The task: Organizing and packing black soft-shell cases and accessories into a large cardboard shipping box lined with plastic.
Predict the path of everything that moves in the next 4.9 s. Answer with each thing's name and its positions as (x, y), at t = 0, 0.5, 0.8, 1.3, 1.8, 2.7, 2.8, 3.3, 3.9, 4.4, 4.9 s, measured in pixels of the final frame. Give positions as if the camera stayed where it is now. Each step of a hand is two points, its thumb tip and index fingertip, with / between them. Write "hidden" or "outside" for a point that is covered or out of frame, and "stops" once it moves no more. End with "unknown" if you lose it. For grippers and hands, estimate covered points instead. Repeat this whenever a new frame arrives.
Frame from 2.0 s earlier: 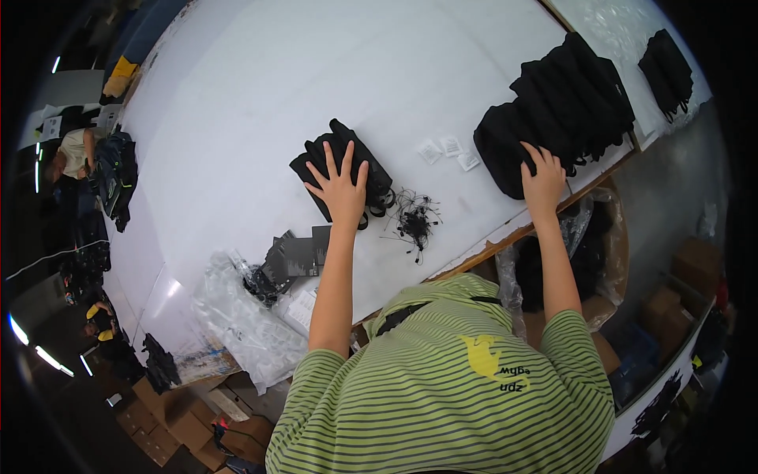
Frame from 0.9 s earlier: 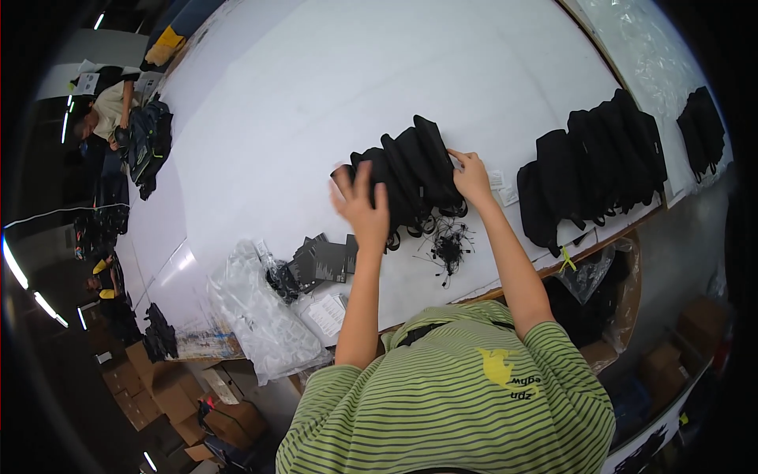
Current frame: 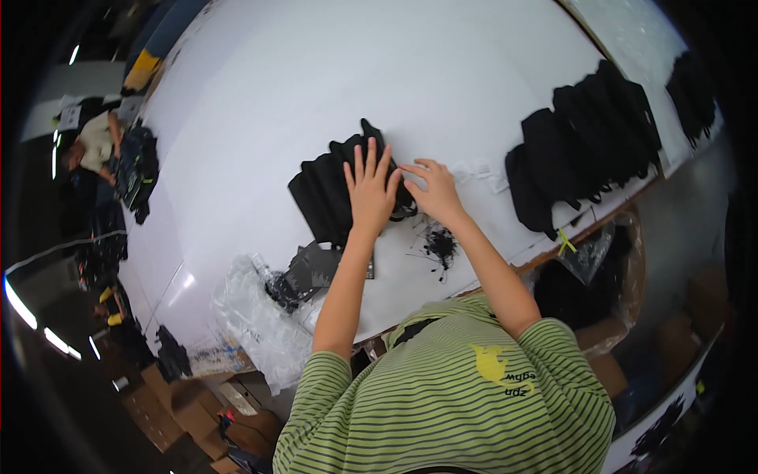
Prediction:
stack of black soft cases: (345, 187) (354, 180) (354, 180) (354, 180) (354, 180) (354, 180) (354, 180) (354, 180) (364, 170) (376, 170) (375, 172)
pair of black soft cases: (531, 186) (531, 186) (532, 183) (469, 143) (431, 134) (406, 158) hidden hidden hidden hidden hidden
black soft case: hidden hidden hidden hidden (641, 118) (641, 118) (641, 118) (629, 85) (433, 130) (445, 138) hidden
left hand: (398, 172)/(389, 147) (398, 171)/(389, 147) (397, 170)/(390, 146) (392, 172)/(383, 148) (398, 161)/(387, 136) (408, 155)/(398, 128) (412, 155)/(402, 127) (411, 151)/(401, 125) (418, 149)/(412, 122) (432, 153)/(417, 124) (395, 151)/(368, 126)
right hand: (408, 185)/(404, 167) (536, 197)/(546, 182) (534, 223)/(536, 200) (473, 188)/(478, 168) (460, 142)/(452, 124) (558, 123)/(572, 95) (608, 141)/(627, 117) (637, 118)/(644, 110) (425, 157)/(439, 137) (470, 145)/(457, 122) (420, 145)/(432, 122)

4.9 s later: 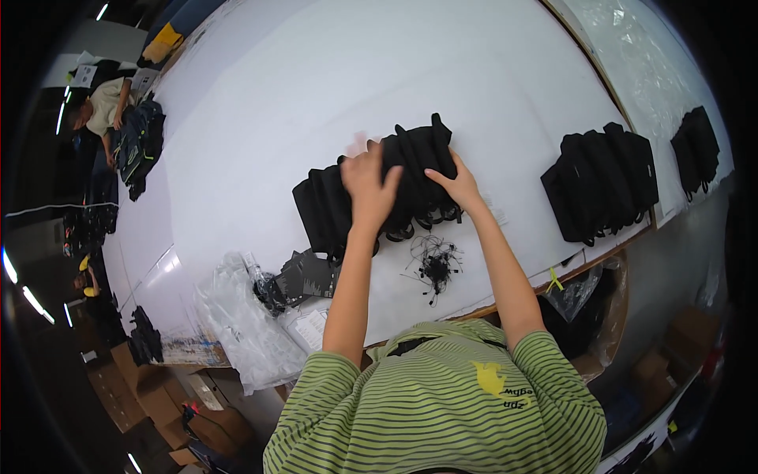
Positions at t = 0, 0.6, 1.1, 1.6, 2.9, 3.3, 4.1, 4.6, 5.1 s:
stack of black soft cases: (379, 190) (386, 182) (295, 266) (331, 417) (341, 342) (340, 353) (332, 383) (332, 383) hidden
left hand: (402, 172)/(379, 143) (365, 199)/(353, 193) (299, 303)/(282, 285) (348, 424)/(347, 419) (336, 358)/(337, 360) (333, 360)/(326, 370) (356, 398)/(355, 399) (446, 401)/(444, 397) (373, 409)/(376, 408)
right hand: (427, 170)/(440, 147) (413, 180)/(423, 165) (372, 223)/(370, 189) (331, 404)/(334, 388) (326, 322)/(327, 315) (329, 337)/(324, 326) (340, 363)/(334, 357) (334, 366)/(336, 368) (380, 355)/(378, 352)

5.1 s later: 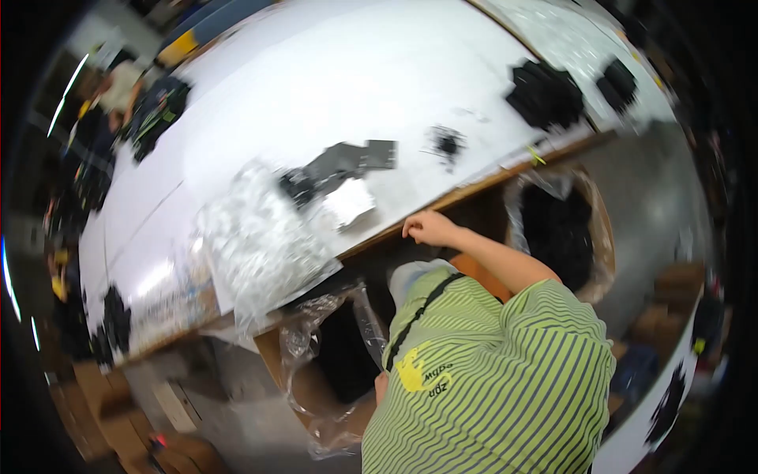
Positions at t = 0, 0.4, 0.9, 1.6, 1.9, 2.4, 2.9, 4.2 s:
black soft case: hidden hidden (553, 78) (450, 82) hidden hidden hidden hidden
black soft case: hidden hidden hidden (481, 72) (412, 104) hidden hidden hidden
black soft case: hidden hidden hidden hidden hidden hidden (532, 85) (421, 96)
black soft case: hidden hidden hidden hidden hidden (522, 106) (522, 106) (505, 96)
left hand: (392, 370)/(394, 372) (404, 265)/(392, 274) (510, 111)/(502, 115) (449, 81)/(440, 78) (406, 100)/(387, 93) (423, 101)/(401, 90) (420, 98)/(407, 82) (420, 98)/(415, 88)
right hand: (415, 233)/(410, 237) (534, 149)/(533, 148) (561, 91)/(568, 82) (494, 84)/(483, 84) (426, 111)/(419, 115) (444, 103)/(436, 92) (538, 103)/(540, 94) (495, 102)/(505, 94)

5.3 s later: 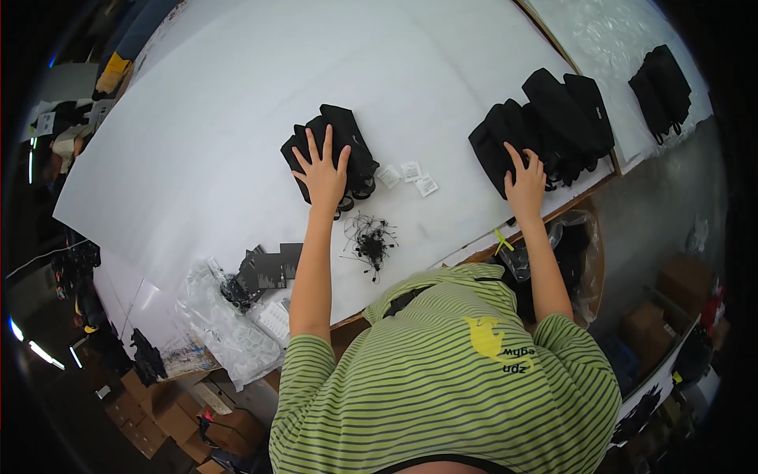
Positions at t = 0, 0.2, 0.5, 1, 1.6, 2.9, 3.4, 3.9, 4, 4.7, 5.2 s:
stack of black soft cases: (330, 156) (329, 156) (328, 156) (325, 155) (322, 159) (336, 146) (344, 146) (344, 146) (344, 146) (351, 141) (355, 142)
black soft case: (509, 133) (511, 129) (381, 114) (363, 135) hidden hidden hidden hidden hidden hidden hidden
black soft case: (489, 159) (489, 159) (489, 159) (489, 159) (401, 116) hidden hidden hidden hidden hidden hidden
black soft case: hidden hidden hidden hidden hidden (493, 130) (464, 121) (405, 118) (406, 118) hidden hidden
black soft case: hidden hidden hidden hidden hidden (531, 123) (531, 123) (531, 123) (522, 114) (414, 110) (417, 114)
right hand: (514, 171)/(513, 145) (519, 158)/(509, 137) (393, 137)/(392, 105) (404, 155)/(400, 131) (422, 119)/(410, 102) (391, 131)/(394, 115) (458, 136)/(469, 100) (462, 122)/(471, 97) (508, 133)/(528, 109) (420, 121)/(426, 97) (436, 126)/(441, 110)

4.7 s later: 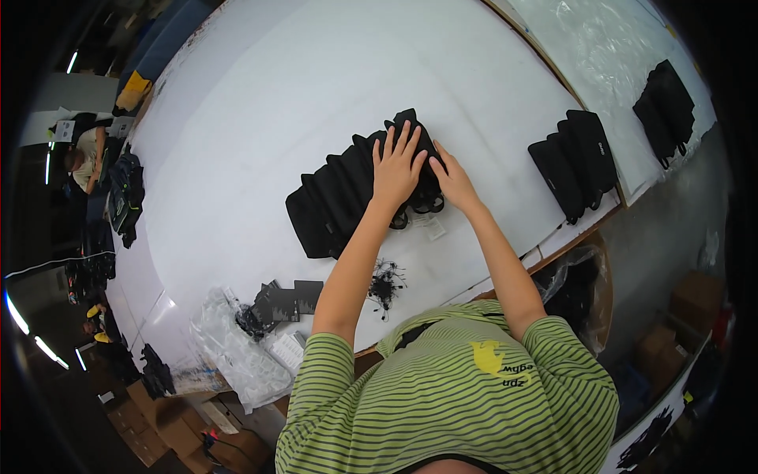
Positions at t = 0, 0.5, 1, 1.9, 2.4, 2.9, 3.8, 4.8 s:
stack of black soft cases: (361, 188) (366, 187) (365, 188) (375, 182) (385, 174) (335, 195) (342, 410) (358, 389)
black soft case: (554, 178) (554, 178) (546, 162) (432, 146) hidden hidden hidden hidden
right hand: (427, 165)/(434, 141) (443, 170)/(449, 153) (551, 170)/(554, 145) (426, 157)/(437, 142) (419, 165)/(429, 157) (381, 187)/(395, 165) (338, 402)/(336, 389) (357, 384)/(348, 380)

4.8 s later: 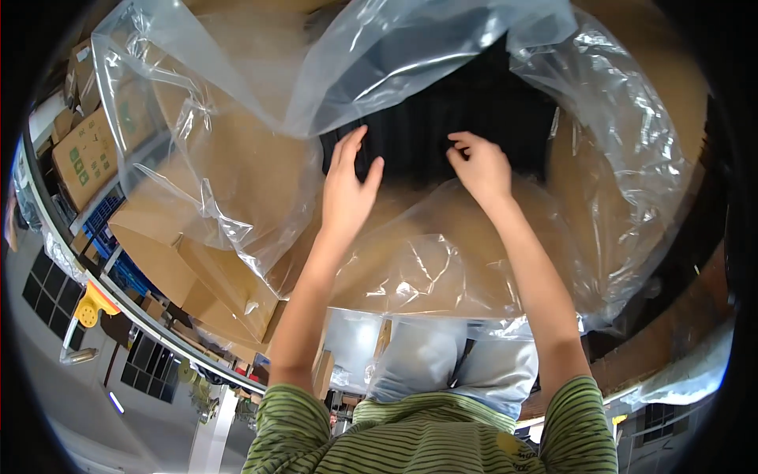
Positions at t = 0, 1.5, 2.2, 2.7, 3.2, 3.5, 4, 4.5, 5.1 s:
clear plastic box liner: (397, 154) (460, 186) (449, 170) (460, 170) (466, 182) (463, 172) (456, 177) (475, 199) (467, 164)
large cardboard shipping box: (409, 148) (409, 148) (409, 148) (409, 148) (409, 148) (445, 116) (438, 116) (457, 120) (451, 100)
left hand: (379, 160)/(352, 128) (481, 244)/(487, 220) (312, 270)/(275, 254) (383, 292)/(359, 265) (348, 274)/(318, 243) (329, 260)/(305, 234) (445, 266)/(449, 244) (449, 235)/(444, 199) (441, 223)/(430, 207)
right hand: (457, 152)/(468, 122) (523, 263)/(554, 227) (467, 204)/(470, 177) (491, 248)/(511, 215) (518, 265)/(533, 234) (580, 287)/(604, 266) (451, 279)/(461, 250) (475, 335)/(481, 314) (515, 392)/(523, 383)

